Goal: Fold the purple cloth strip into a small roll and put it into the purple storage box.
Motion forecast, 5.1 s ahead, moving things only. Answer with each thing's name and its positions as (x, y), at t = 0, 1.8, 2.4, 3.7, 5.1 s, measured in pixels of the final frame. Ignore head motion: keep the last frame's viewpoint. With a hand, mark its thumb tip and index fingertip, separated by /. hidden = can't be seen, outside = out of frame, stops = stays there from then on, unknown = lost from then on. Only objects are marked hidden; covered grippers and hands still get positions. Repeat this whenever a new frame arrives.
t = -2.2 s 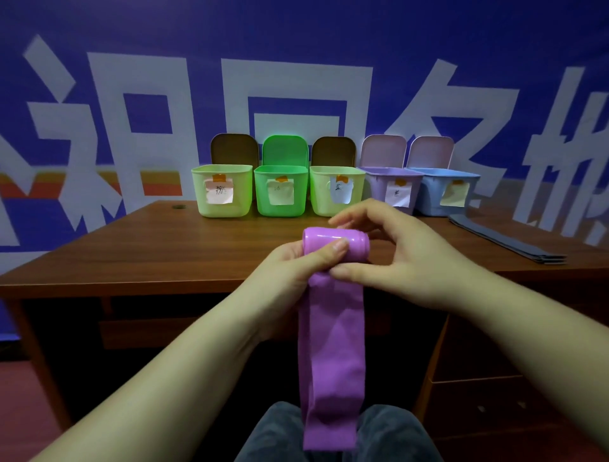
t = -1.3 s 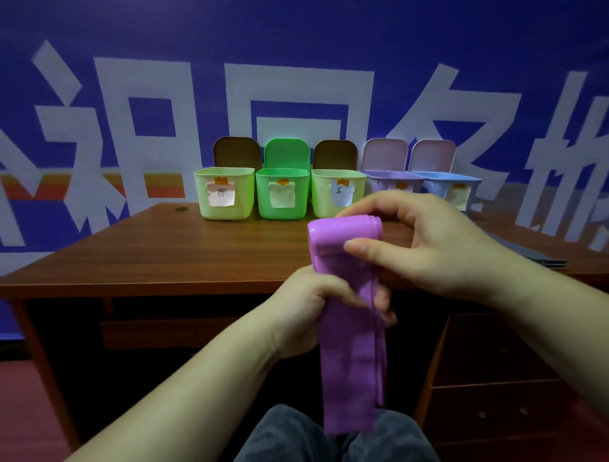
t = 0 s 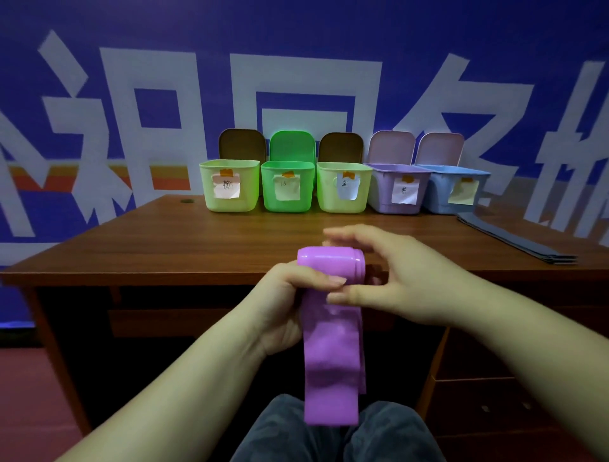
purple cloth strip: (332, 329) (343, 317) (342, 304) (337, 259) (323, 247)
left hand: (348, 300)/(378, 277) (325, 252)/(361, 278) (366, 269)/(376, 286) (344, 253)/(359, 250) (300, 211)/(308, 228)
right hand: (327, 301)/(314, 235) (331, 284)/(326, 242) (346, 283)/(334, 242) (332, 265)/(331, 224) (323, 209)/(310, 230)

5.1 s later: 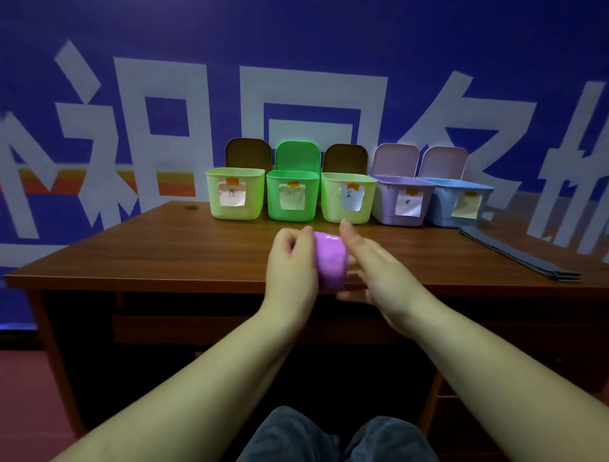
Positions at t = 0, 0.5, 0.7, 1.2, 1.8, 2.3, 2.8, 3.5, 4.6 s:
purple cloth strip: (330, 260) (343, 260) (342, 249) (331, 247) (337, 252) (357, 221) (364, 192) (362, 111) (407, 144)
left hand: (309, 223)/(316, 240) (327, 214)/(338, 232) (317, 217)/(337, 245) (343, 232)/(331, 229) (308, 230)/(328, 251) (359, 208)/(365, 225) (361, 201)/(360, 193) (364, 127)/(358, 116) (402, 153)/(399, 154)
right hand: (333, 223)/(317, 242) (333, 249)/(334, 254) (333, 242)/(334, 236) (353, 208)/(337, 240) (334, 237)/(331, 245) (362, 207)/(355, 211) (362, 204)/(359, 199) (362, 114)/(359, 124) (410, 148)/(410, 144)

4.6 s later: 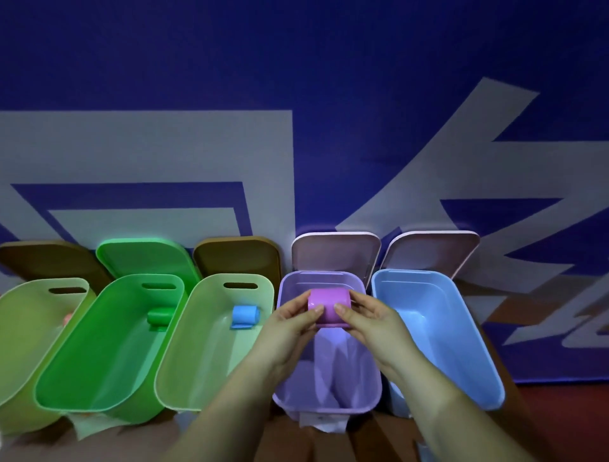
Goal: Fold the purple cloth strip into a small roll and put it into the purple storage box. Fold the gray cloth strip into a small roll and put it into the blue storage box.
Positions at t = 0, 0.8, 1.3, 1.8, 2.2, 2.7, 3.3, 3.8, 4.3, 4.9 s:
purple cloth strip: (329, 305) (322, 308) (324, 310) (328, 327) (328, 327) (328, 327) (328, 327) hidden hidden hidden
gray cloth strip: (424, 452) (424, 452) (424, 452) (424, 452) (424, 452) (424, 452) (424, 452) (424, 452) (424, 452) outside
right hand: (335, 310)/(340, 290) (323, 311)/(320, 310) (321, 308)/(334, 307) (340, 313)/(351, 290) (383, 363)/(389, 316) outside/(439, 435) outside/(359, 446) outside outside outside

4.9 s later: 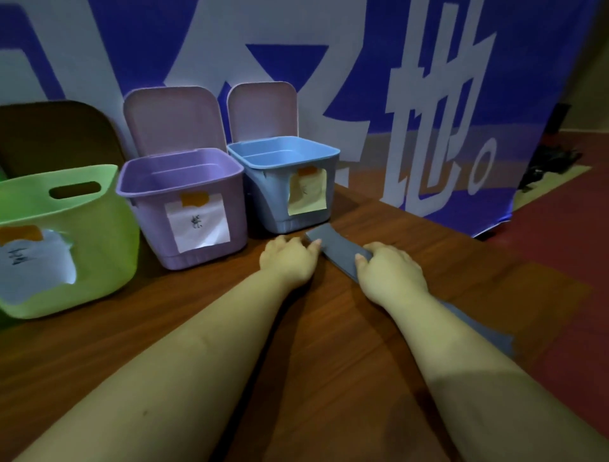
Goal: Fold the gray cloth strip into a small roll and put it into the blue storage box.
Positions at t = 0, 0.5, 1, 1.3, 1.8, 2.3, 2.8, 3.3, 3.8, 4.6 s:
gray cloth strip: (395, 281) (395, 281) (373, 271) outside hidden hidden hidden hidden hidden hidden
left hand: (320, 236)/(302, 237) (314, 230)/(310, 235) (291, 251)/(297, 248) outside unknown
right hand: (359, 247)/(366, 244) (364, 246)/(386, 234) (349, 248)/(359, 265) unknown

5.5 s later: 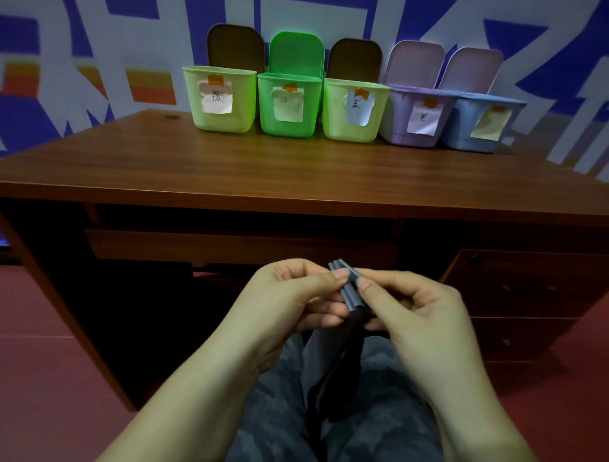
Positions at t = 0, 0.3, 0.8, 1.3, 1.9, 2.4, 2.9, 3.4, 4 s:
gray cloth strip: (341, 333) (337, 333) (328, 337) (334, 338) (333, 340) (329, 331) (326, 220) (379, 139) (368, 137)
left hand: (351, 277)/(343, 285) (348, 276)/(342, 284) (344, 272)/(338, 286) (339, 282)/(331, 290) (345, 282)/(335, 288) (332, 260)/(350, 269) (389, 103)/(405, 129) (458, 22)/(489, 60) (423, 82)/(431, 119)
right hand: (357, 280)/(349, 267) (356, 279)/(350, 266) (353, 275)/(329, 279) (372, 282)/(367, 285) (354, 287)/(349, 293) (325, 271)/(339, 274) (353, 32)/(351, 46) outside outside

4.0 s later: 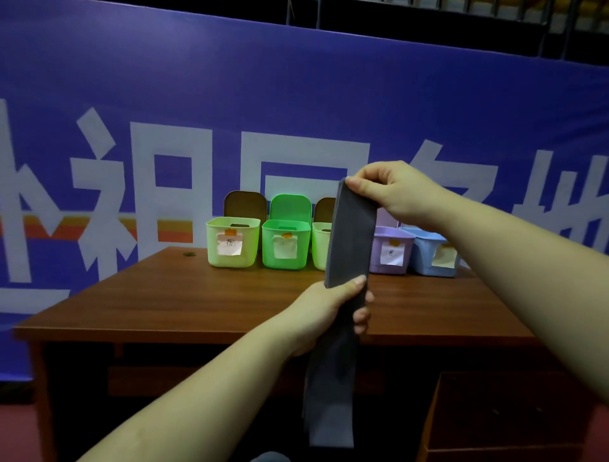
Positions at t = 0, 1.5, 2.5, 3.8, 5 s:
gray cloth strip: (341, 310) (318, 325) (320, 339) (318, 336) (321, 334)
left hand: (368, 279)/(375, 301) (312, 374)/(342, 356) (325, 350)/(336, 354) (317, 288)/(324, 281) (324, 293)/(322, 287)
right hand: (343, 177)/(342, 192) (330, 245)/(338, 260) (326, 275)/(328, 283) (321, 281)/(323, 283) (332, 278)/(329, 279)

